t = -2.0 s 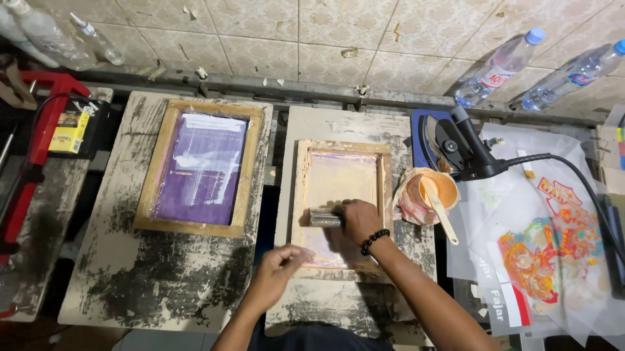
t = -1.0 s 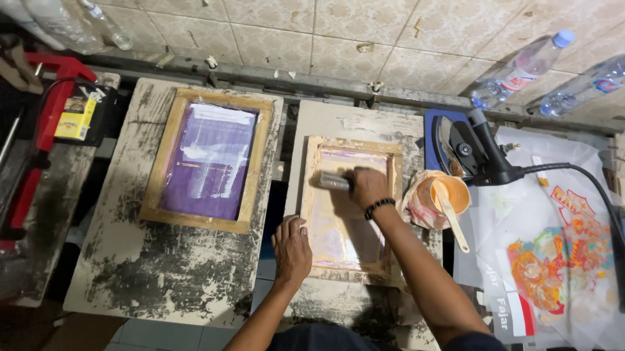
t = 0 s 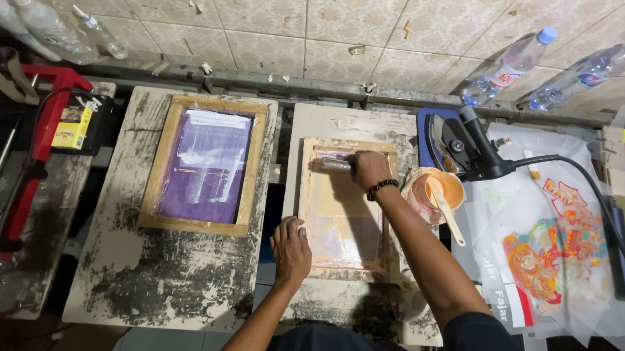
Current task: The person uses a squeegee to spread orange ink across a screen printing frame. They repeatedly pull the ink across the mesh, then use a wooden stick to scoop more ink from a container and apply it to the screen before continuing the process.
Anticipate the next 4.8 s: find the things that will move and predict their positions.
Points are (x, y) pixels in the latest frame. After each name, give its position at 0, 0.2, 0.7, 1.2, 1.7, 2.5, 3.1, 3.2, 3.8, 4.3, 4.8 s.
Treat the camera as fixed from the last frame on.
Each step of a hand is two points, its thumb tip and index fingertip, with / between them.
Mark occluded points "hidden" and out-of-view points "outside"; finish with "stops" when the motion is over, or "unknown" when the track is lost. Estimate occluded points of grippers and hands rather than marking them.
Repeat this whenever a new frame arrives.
ink-stained squeegee: (344, 166) (343, 182) (342, 184) (344, 168) (346, 214) (341, 166) (341, 185) (339, 208) (343, 193) (339, 189) (342, 162)
right hand: (354, 175)/(353, 172) (352, 184)/(351, 185) (348, 189)/(344, 188) (352, 172)/(349, 173) (352, 216)/(351, 217) (353, 169)/(348, 168) (348, 192)/(341, 185) (343, 213)/(336, 205) (351, 195)/(350, 194) (347, 200)/(340, 190) (354, 170)/(351, 166)

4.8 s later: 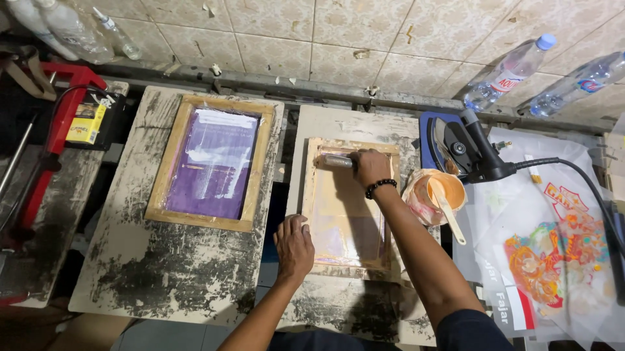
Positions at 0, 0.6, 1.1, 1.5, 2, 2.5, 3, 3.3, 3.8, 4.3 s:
ink-stained squeegee: (346, 162) (349, 184) (349, 183) (345, 210) (345, 201) (342, 163) (344, 211) (344, 202) (354, 164) (355, 203)
right hand: (357, 170)/(354, 166) (355, 188)/(348, 178) (356, 181)/(347, 173) (353, 207)/(345, 201) (350, 208)/(344, 191) (352, 164)/(344, 158) (348, 209)/(344, 202) (344, 210)/(341, 199) (365, 168)/(361, 167) (367, 204)/(361, 200)

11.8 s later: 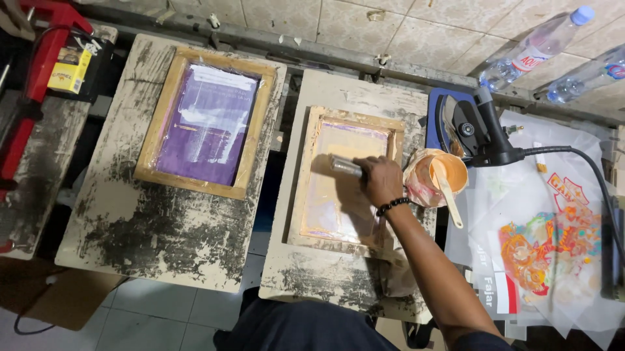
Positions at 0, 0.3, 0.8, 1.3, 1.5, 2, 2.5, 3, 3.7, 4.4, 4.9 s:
ink-stained squeegee: (353, 169) (346, 137) (342, 174) (348, 199) (364, 188) (346, 210) (350, 188) (350, 157) (345, 163) (346, 151) (340, 185)
left hand: (37, 217)/(79, 142) (94, 242)/(115, 176) (230, 213)/(239, 196) (265, 220)/(274, 205) (270, 235)/(277, 222) (266, 245)/(273, 232) (263, 225)/(271, 214) (265, 210)/(272, 202) (277, 219)/(283, 209) (284, 234)/(292, 224) (281, 239)/(289, 228)
right hand: (363, 174)/(355, 169) (355, 138)/(345, 128) (351, 169)/(350, 170) (358, 211)/(357, 203) (376, 201)/(375, 189) (341, 221)/(340, 206) (339, 198)/(350, 176) (357, 165)/(353, 149) (352, 167)/(348, 159) (357, 150)/(349, 146) (350, 182)/(349, 182)

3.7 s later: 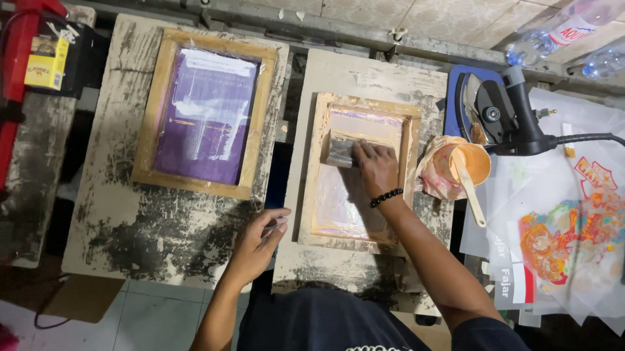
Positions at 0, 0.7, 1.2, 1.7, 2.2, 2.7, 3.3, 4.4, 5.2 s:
ink-stained squeegee: (354, 152) (355, 138) (349, 176) (368, 184) (405, 187) (383, 203) (356, 193) (487, 229) (543, 263)
wooden screen frame with orange ink: (360, 172) (360, 172) (360, 172) (360, 172) (360, 172) (360, 172) (360, 172) (356, 174) (389, 147)
left hand: (284, 223)/(291, 211) (292, 237)/(301, 225) (289, 243)/(298, 230) (305, 266)/(313, 251) (382, 253)/(382, 236) (355, 193)/(356, 188) (329, 180)/(322, 179) (348, 253)/(345, 240) (382, 188)/(376, 174)
right hand: (362, 156)/(358, 148) (367, 137)/(359, 132) (360, 172)/(359, 172) (381, 200)/(379, 190) (409, 183)/(413, 181) (369, 268)/(377, 260) (386, 272)/(387, 250) (489, 254)/(469, 257) (553, 299)/(523, 305)

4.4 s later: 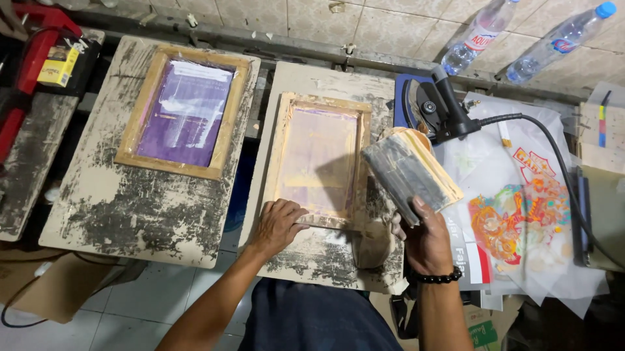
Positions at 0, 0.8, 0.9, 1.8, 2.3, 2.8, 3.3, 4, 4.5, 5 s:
ink-stained squeegee: (412, 175) (444, 182) (443, 184) (372, 200) (310, 191) (310, 171) (305, 149) (303, 147) (306, 150) (299, 165)
wooden screen frame with orange ink: (318, 161) (331, 116) (328, 121) (320, 159) stops
wooden ink stick: (411, 162) (411, 162) (411, 162) (411, 162) (411, 162) (415, 156) (385, 198) (374, 189) (371, 176) (375, 148)
left hand: (308, 227)/(305, 215) (317, 137)/(314, 128) (314, 149)/(312, 138) (309, 229)/(305, 208) (298, 197)/(292, 182) (293, 165)/(279, 157) (278, 145)/(278, 137) (278, 142)/(271, 134) (283, 145)/(273, 130) (277, 157)/(275, 140)
right hand: (415, 197)/(402, 204) (456, 213)/(436, 225) (455, 213)/(435, 225) (377, 220)/(368, 228) (332, 256)/(344, 270) (422, 169)/(427, 168) (408, 204)/(402, 194) (395, 196)/(392, 187) (391, 186)/(391, 176) (396, 161)/(396, 151)

